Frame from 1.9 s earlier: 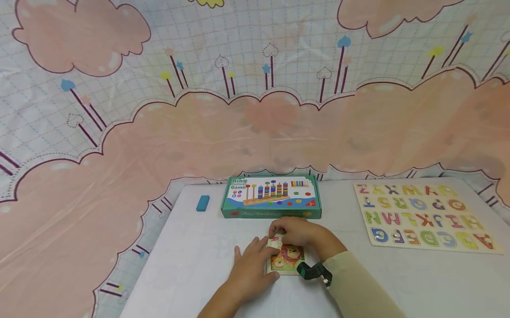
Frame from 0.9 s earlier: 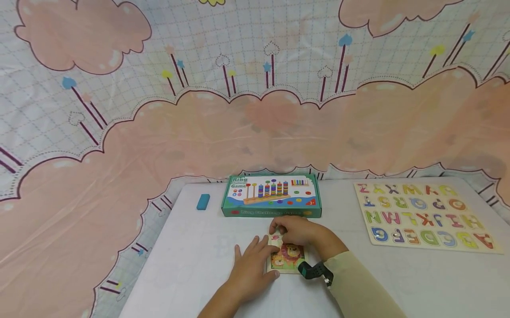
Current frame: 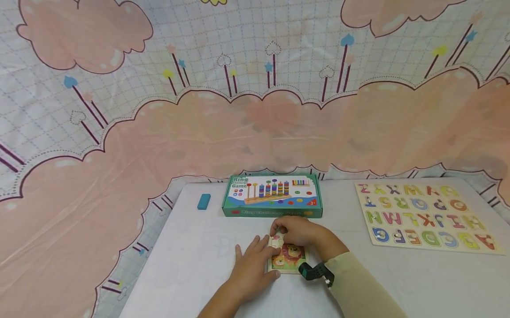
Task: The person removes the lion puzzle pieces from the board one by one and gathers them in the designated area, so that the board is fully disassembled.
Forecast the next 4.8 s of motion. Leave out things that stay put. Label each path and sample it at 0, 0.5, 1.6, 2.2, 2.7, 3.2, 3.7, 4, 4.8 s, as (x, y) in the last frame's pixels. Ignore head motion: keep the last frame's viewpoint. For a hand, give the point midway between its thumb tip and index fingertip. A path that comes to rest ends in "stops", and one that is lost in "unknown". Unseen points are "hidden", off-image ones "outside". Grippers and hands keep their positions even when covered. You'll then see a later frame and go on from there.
cream puzzle piece with pink mark: (277, 240) (278, 239) (283, 235) (295, 235) (307, 237) (312, 237) stops
right hand: (271, 238) (273, 238) (274, 231) (286, 230) (299, 232) (303, 233) (302, 232) (303, 230) (290, 228)

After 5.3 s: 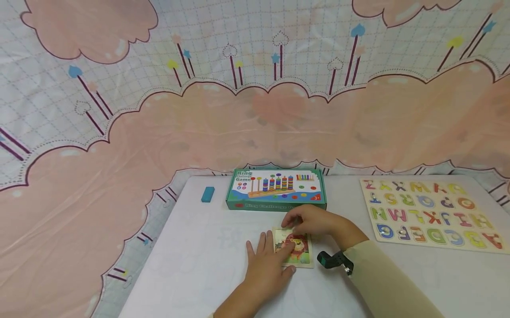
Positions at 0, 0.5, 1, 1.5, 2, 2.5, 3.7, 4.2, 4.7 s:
cream puzzle piece with lion mane: (291, 235) (290, 235) (290, 234) (289, 234) (290, 233) (289, 233) (291, 232) (305, 232) (323, 232)
right hand: (282, 231) (280, 236) (281, 237) (281, 237) (283, 235) (281, 233) (283, 229) (298, 230) (313, 232)

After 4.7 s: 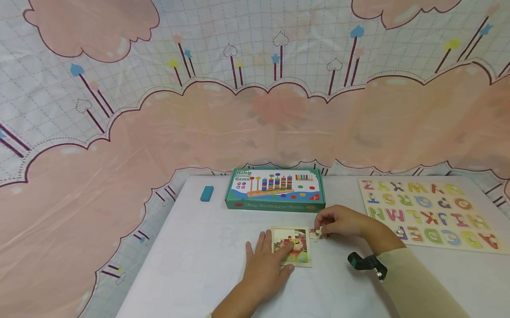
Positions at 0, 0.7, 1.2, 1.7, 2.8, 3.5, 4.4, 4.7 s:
right hand: (312, 231) (318, 233) (317, 230) (316, 228) (299, 228) (292, 238) stops

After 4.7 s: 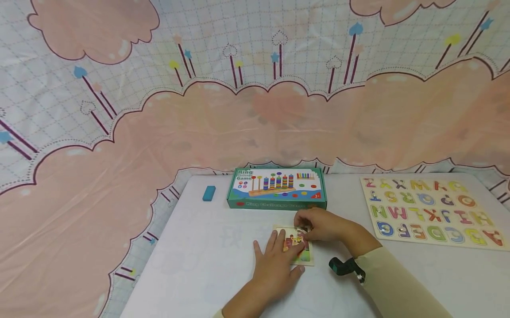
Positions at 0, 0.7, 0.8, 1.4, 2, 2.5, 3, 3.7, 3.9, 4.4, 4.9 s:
puzzle piece with dark corner: (304, 231) (302, 230) (303, 230) (309, 231) (324, 233) (340, 235) (347, 234) stops
right hand: (293, 234) (292, 229) (292, 229) (300, 227) (315, 226) (331, 229) (337, 230) (336, 231) (337, 231) (335, 222) (331, 217)

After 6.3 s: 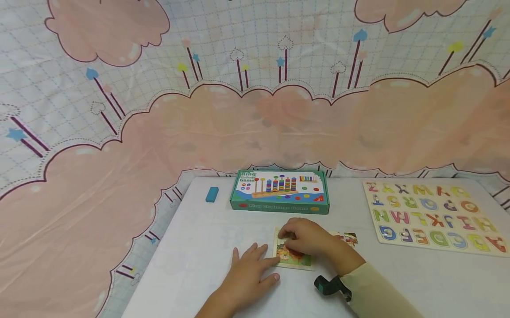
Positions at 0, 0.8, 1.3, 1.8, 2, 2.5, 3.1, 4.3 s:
green puzzle piece with lion cub: (283, 247) (283, 246) (283, 245) (283, 244) (283, 244) (282, 244) (282, 243) (303, 243)
right hand: (277, 241) (277, 244) (278, 244) (277, 243) (275, 242) (274, 241) (274, 241) (298, 237)

